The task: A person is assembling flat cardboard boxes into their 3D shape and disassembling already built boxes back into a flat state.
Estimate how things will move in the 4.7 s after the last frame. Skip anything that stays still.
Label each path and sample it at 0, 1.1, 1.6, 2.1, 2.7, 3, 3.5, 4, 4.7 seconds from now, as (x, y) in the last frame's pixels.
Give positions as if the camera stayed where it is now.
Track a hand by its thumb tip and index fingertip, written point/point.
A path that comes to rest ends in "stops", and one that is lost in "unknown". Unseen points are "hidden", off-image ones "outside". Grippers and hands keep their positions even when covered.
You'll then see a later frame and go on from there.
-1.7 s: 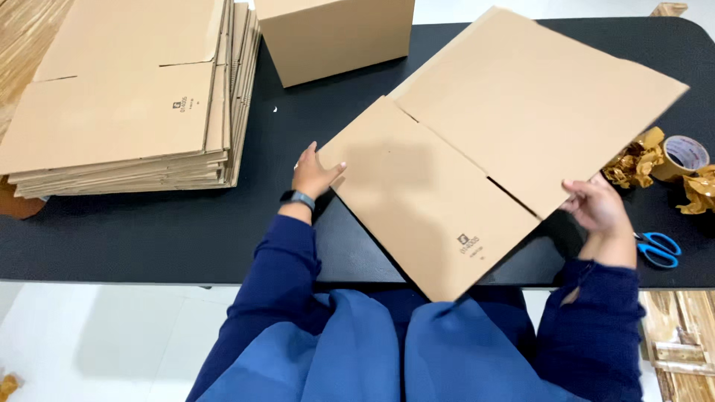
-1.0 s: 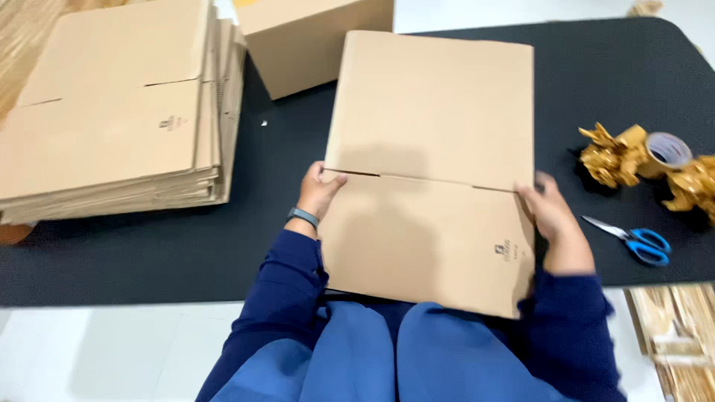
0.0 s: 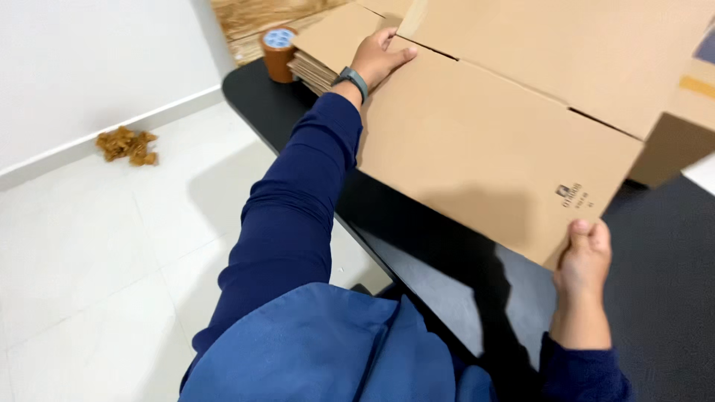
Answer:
flattened cardboard box: (525, 95) (413, 44) (417, 36) stops
assembled cardboard box: (684, 123) (684, 123) (684, 123) (684, 123) (698, 69) (705, 82) (700, 134) (700, 202) outside
left hand: (417, 52)/(404, 33) (378, 104)/(385, 93) (474, 141)/(481, 115) (518, 135)/(500, 108) (519, 139)/(512, 111) (516, 160)/(506, 128) (505, 188)/(494, 153) (530, 219)/(521, 201) (556, 266)/(563, 215)
right hand: (584, 222)/(580, 220) (428, 130)/(441, 122) (564, 195)/(586, 184) (633, 197)/(666, 193) (630, 192)/(658, 181) (624, 212)/(656, 202) (610, 259)/(645, 251) (564, 315)/(573, 295) (666, 302)/(688, 297)

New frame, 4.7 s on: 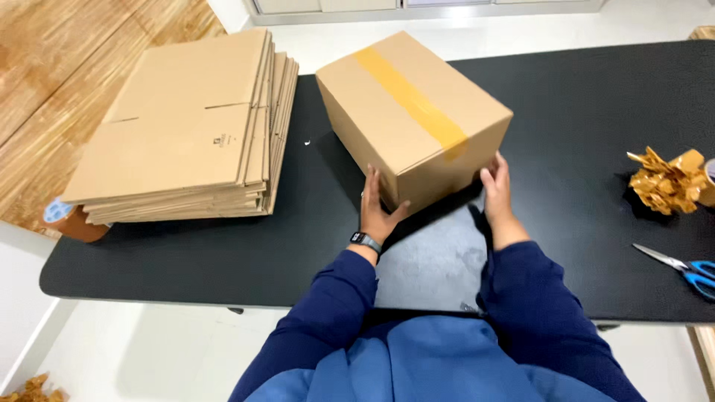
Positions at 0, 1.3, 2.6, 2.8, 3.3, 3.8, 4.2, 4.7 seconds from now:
assembled cardboard box: (411, 121) (427, 129) (428, 131) (423, 132) (425, 130) (426, 130) (425, 129) (432, 136)
left hand: (406, 202)/(374, 168) (433, 180)/(425, 190) (435, 143)/(430, 145) (442, 152)/(438, 141) (443, 199)/(457, 175) (451, 188)/(453, 169) (445, 179)/(446, 167) (390, 195)/(354, 186)
right hand: (486, 164)/(495, 148) (485, 198)/(498, 174) (483, 201)/(499, 173) (478, 203)/(498, 173) (478, 205)/(499, 175) (479, 204)/(499, 174) (478, 207)/(497, 177) (480, 215)/(500, 178)

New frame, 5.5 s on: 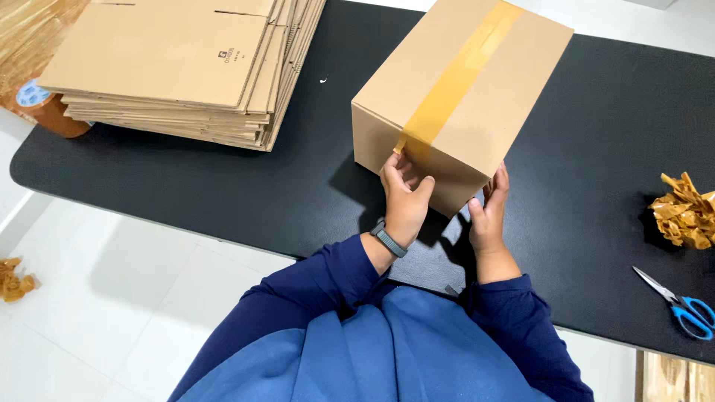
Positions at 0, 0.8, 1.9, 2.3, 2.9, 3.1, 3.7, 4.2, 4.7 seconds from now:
assembled cardboard box: (456, 103) (462, 99) (480, 115) (488, 110) (470, 113) (470, 115) (472, 117) stops
strip of yellow-brown packing tape: (460, 76) (460, 76) (460, 76) (490, 91) (467, 91) (475, 86) (469, 98) (484, 87) (489, 84)
left hand: (430, 179)/(399, 154) (427, 171)/(413, 150) (431, 179)/(394, 137) (407, 145)/(394, 135) (437, 186)/(443, 162) (440, 204)/(437, 173) (410, 175)/(380, 130) (436, 174)/(438, 136) (441, 154)/(442, 152)
right hand: (470, 201)/(499, 164) (467, 201)/(499, 161) (439, 196)/(467, 174) (441, 197)/(472, 177) (455, 169)/(432, 135) (445, 133)/(420, 117) (446, 126)/(442, 124) (483, 115)/(491, 89) (483, 114)/(492, 90)

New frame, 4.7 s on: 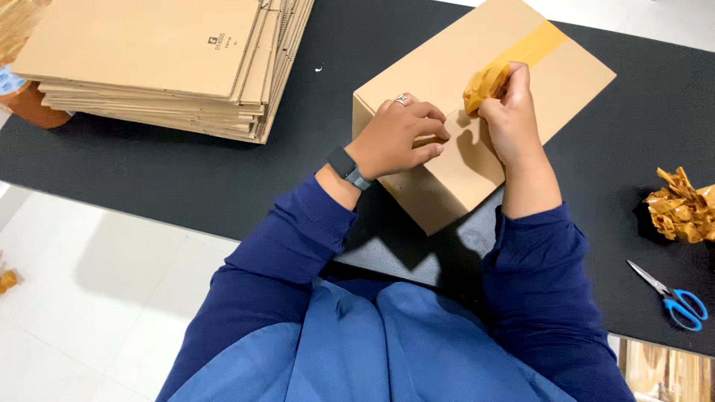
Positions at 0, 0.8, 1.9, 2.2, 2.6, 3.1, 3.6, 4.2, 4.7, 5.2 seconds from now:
assembled cardboard box: (478, 112) (476, 112) (477, 111) (477, 111) (477, 111) (482, 103) (463, 143) (429, 149) (423, 145) (421, 146)
strip of yellow-brown packing tape: (496, 76) (490, 77) (468, 84) (489, 71) (493, 74) (511, 79) (561, 110) (590, 149) (581, 150) (548, 139)
left hand: (441, 148)/(442, 145) (433, 137)/(432, 144) (441, 97)/(438, 69) (457, 82)/(465, 67) (474, 106)/(472, 73) (486, 212)/(492, 164) (388, 205)/(399, 170) (318, 179)/(340, 147) (383, 180)/(386, 149) (515, 219)/(502, 158)
right hand: (485, 106)/(495, 81) (484, 107)/(489, 80) (459, 102)/(466, 65) (468, 89)/(473, 66) (463, 94)/(471, 76) (507, 86)/(506, 74) (603, 106)/(604, 91) (649, 148)/(660, 150) (625, 145)/(644, 141) (505, 154)/(524, 133)

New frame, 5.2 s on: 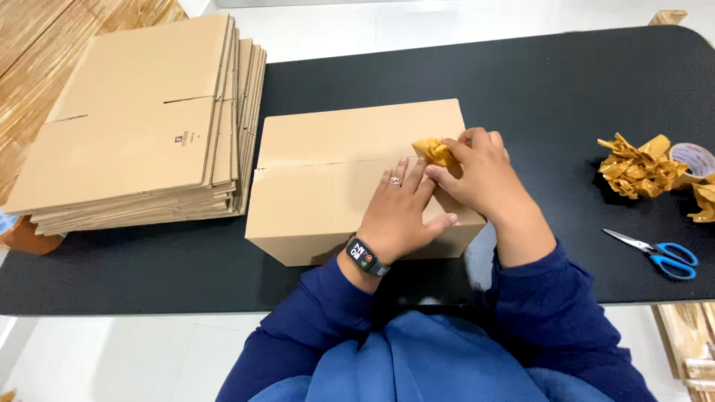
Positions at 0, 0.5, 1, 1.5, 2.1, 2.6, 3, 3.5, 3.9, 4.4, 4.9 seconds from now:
strip of yellow-brown packing tape: (436, 152) (471, 135) (506, 160) (543, 181) (506, 240) (475, 236) (477, 231) (659, 182) (658, 150) (637, 164) (634, 159)
left hand: (456, 221)/(433, 172) (451, 241)/(416, 186) (463, 242)/(423, 189) (448, 220)/(424, 176) (499, 256)/(494, 238) (473, 232)/(473, 213) (473, 233)/(485, 212) (456, 276)/(479, 237) (340, 196)/(341, 177) (325, 191)/(326, 173) (300, 202)/(294, 179)
right hand: (435, 168)/(447, 146) (470, 138)/(475, 152) (522, 159)/(515, 163) (569, 184)/(559, 171) (521, 219)/(531, 214) (491, 246)/(479, 236) (478, 241)/(479, 239) (647, 184)/(651, 180) (667, 154)/(670, 141) (615, 171)/(626, 166) (626, 166)/(631, 164)

